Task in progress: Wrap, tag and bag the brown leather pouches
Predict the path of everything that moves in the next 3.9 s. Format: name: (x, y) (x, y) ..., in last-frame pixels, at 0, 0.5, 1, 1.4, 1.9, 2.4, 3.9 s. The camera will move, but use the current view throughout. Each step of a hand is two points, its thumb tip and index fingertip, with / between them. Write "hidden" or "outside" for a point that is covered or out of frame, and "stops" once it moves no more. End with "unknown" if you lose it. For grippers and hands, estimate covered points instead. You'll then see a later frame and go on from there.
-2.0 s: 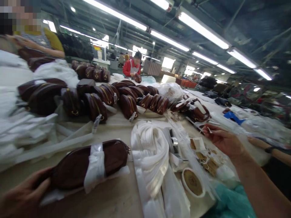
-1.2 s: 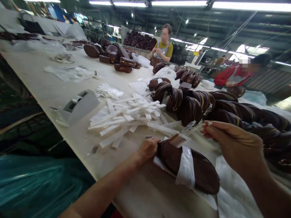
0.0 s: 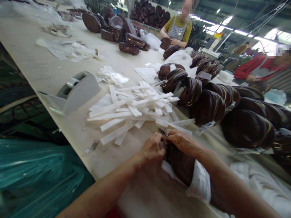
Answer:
small brown hang tag with string: (164, 131) (160, 134) (160, 136) (162, 136) (163, 137) (164, 138) (166, 130)
left hand: (161, 147)/(164, 143) (164, 143)/(164, 146) (157, 134)/(157, 135) (160, 138)/(160, 131) (166, 140)/(165, 139) (157, 133)/(157, 132) (153, 128)/(152, 129)
right hand: (169, 140)/(168, 146) (170, 140)/(163, 144) (164, 138)/(161, 143) (166, 137)/(163, 140) (167, 135)/(163, 138) (171, 136)/(160, 134) (168, 132)/(168, 126)

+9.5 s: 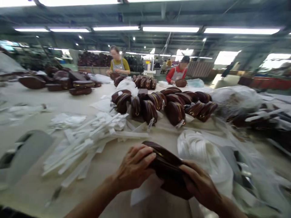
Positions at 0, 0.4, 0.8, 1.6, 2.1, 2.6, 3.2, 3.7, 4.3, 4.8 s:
brown leather pouch: (167, 170) (158, 170) (159, 171) (146, 172) hidden hidden (145, 172) (147, 174) (153, 171) (157, 170)
short white foam strip: hidden hidden hidden hidden (127, 134) (128, 135) (141, 130) (142, 162) (155, 164) (155, 160)
left hand: (152, 167)/(156, 155) (154, 168)/(152, 163) (153, 163)/(151, 153) (154, 172)/(150, 161) unknown
right hand: (188, 174)/(179, 168) (166, 176)/(164, 163) (165, 164)/(169, 153) (150, 156)/(153, 161) (135, 135)/(135, 132) (135, 139)/(136, 136) (152, 138)/(149, 134) (157, 167)/(150, 164) (165, 173)/(160, 163) (163, 171)/(160, 161)

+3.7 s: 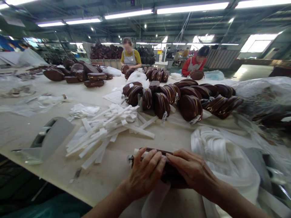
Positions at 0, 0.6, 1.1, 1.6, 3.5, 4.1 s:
short white foam strip: (157, 155) (170, 159) (170, 155) hidden (171, 154) (161, 151)
translucent white wrapping sheet: hidden hidden outside outside (166, 141) (177, 155)
left hand: (162, 170)/(165, 161) (167, 166)/(165, 161) (167, 164)/(166, 150) unknown
right hand: (173, 162)/(165, 159) (181, 170)/(175, 159) (179, 167)/(176, 156) outside (181, 142)/(170, 136) (171, 151)/(162, 149)

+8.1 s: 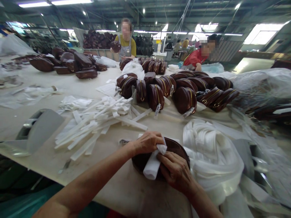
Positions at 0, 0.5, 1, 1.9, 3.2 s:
brown leather pouch: (161, 159) (160, 158) (160, 158) (160, 155) (157, 148)
translucent white wrapping sheet: (161, 146) (159, 144) (159, 146) (159, 144) (158, 141)
left hand: (160, 147)/(163, 149) (159, 158)/(156, 161) (149, 163)/(162, 158) (153, 168)/(160, 160) (151, 163)/(161, 158)
right hand: (161, 164)/(155, 159) (162, 164)/(158, 152) (165, 164)/(159, 159) (166, 171)/(157, 166) (168, 166)/(160, 159)

